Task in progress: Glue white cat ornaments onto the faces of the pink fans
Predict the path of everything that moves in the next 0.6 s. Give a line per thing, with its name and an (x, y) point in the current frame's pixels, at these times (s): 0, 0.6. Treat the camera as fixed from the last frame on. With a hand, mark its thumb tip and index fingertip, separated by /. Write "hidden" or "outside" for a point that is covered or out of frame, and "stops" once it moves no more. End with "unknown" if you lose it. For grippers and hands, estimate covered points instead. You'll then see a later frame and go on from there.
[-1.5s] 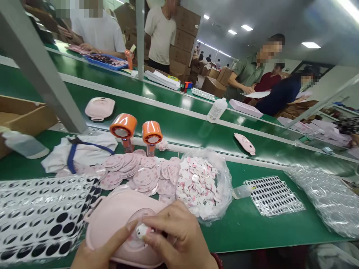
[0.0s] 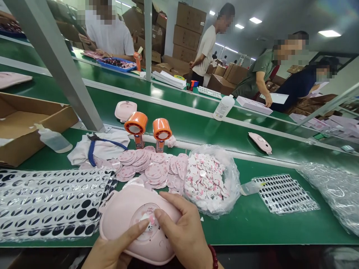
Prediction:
right hand: (157, 214)/(157, 196) (147, 229)/(152, 206)

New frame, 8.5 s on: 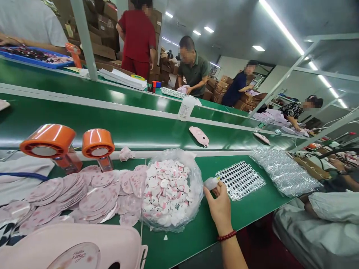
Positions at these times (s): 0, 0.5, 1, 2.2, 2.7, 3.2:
pink fan body: hidden hidden outside outside outside (129, 190)
white cat ornament: hidden hidden outside outside outside (140, 184)
right hand: (207, 187)/(216, 181) (166, 183)/(160, 184) outside outside/(77, 249) outside/(96, 240) (136, 205)/(151, 165)

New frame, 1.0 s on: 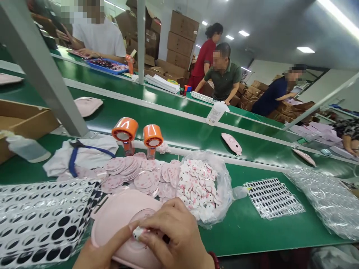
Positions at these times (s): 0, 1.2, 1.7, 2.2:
pink fan body: (129, 226) (121, 237) (131, 232) (177, 172)
white cat ornament: (139, 233) (129, 236) (137, 233) (185, 170)
left hand: (138, 229)/(126, 203) (126, 229)/(111, 205) unknown
right hand: (142, 232)/(137, 228) (146, 223)/(146, 204) (154, 222)/(154, 203) (180, 186)/(196, 155)

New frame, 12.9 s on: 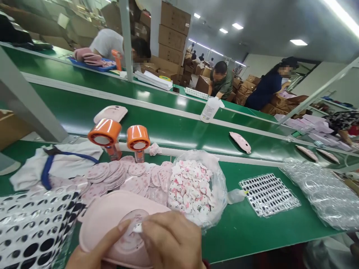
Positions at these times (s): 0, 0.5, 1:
pink fan body: (121, 226) (94, 249) (85, 255)
white cat ornament: (138, 227) (103, 252) (99, 255)
right hand: (152, 229)/(144, 225) (116, 258)/(108, 255) outside/(103, 256)

